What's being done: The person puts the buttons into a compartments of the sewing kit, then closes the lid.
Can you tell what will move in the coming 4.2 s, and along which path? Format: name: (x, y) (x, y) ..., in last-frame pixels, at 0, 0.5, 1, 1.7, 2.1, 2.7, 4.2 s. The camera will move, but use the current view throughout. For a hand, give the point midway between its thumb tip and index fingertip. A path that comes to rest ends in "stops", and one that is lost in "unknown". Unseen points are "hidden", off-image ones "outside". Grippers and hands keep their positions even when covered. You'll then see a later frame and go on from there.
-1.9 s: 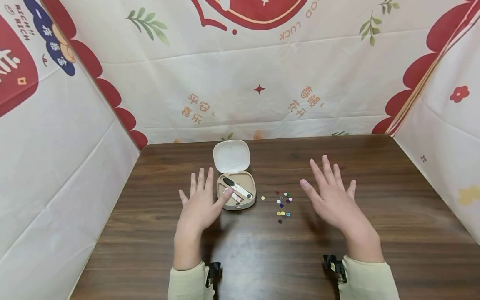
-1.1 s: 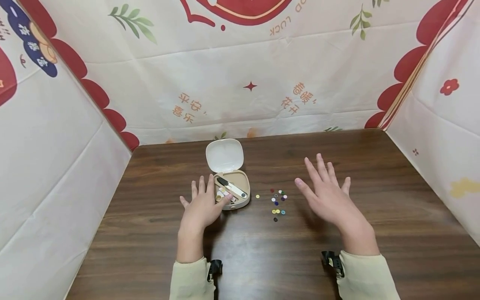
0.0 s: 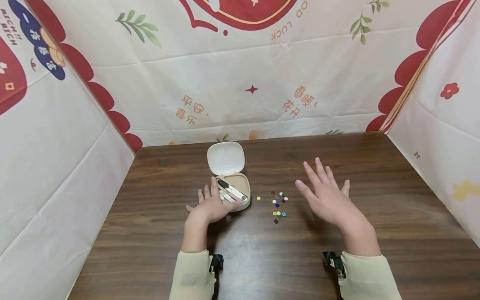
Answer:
right hand: (307, 172) (300, 186) (292, 201) (295, 198) (292, 196) (294, 197) (276, 180)

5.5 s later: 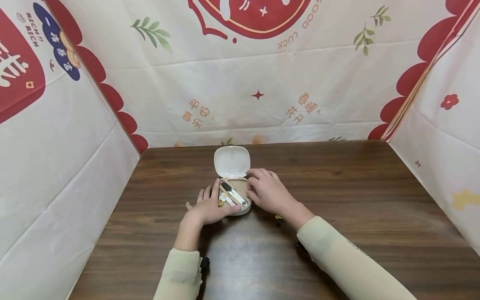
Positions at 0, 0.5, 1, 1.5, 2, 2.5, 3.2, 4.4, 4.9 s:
right hand: (257, 192) (255, 193) (258, 191) (265, 192) (256, 197) (258, 194) (278, 198) (295, 219) (294, 218)

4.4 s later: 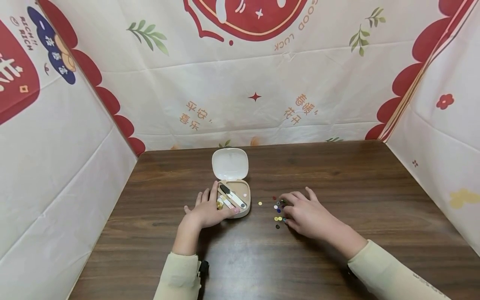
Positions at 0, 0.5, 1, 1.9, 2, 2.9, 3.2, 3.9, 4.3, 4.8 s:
right hand: (293, 220) (293, 219) (296, 220) (295, 216) (293, 213) (259, 196) (255, 195) (252, 192) (247, 191) (248, 190)

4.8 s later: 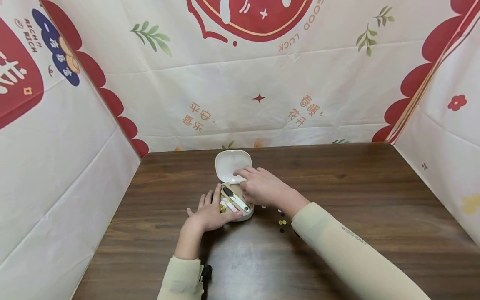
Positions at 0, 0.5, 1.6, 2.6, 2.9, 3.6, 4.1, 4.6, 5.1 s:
right hand: (252, 193) (259, 196) (291, 209) (300, 220) (294, 227) (293, 226) (297, 226) (291, 225) (292, 225)

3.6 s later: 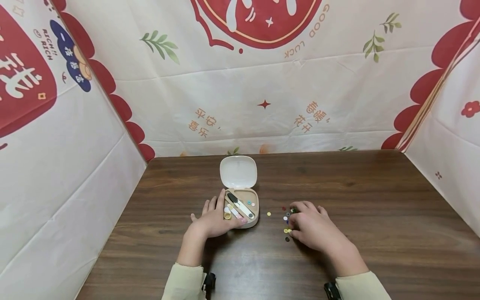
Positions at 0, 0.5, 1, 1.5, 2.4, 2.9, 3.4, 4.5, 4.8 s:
right hand: (298, 234) (303, 234) (296, 233) (297, 232) (299, 232) (296, 225) (290, 219) (263, 204) (263, 205)

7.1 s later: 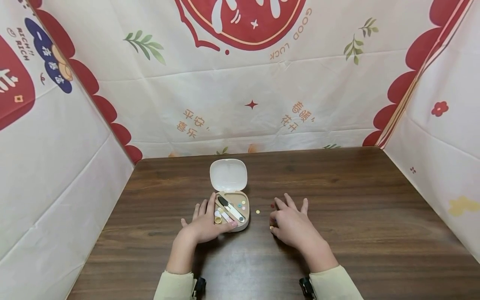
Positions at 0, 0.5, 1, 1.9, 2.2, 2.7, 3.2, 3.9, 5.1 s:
yellow button: (271, 227) (271, 227) (271, 228) hidden hidden hidden hidden hidden (234, 202)
right hand: (280, 231) (281, 230) (281, 229) (271, 216) (265, 212) (250, 204) (245, 201) (242, 200) (272, 212)

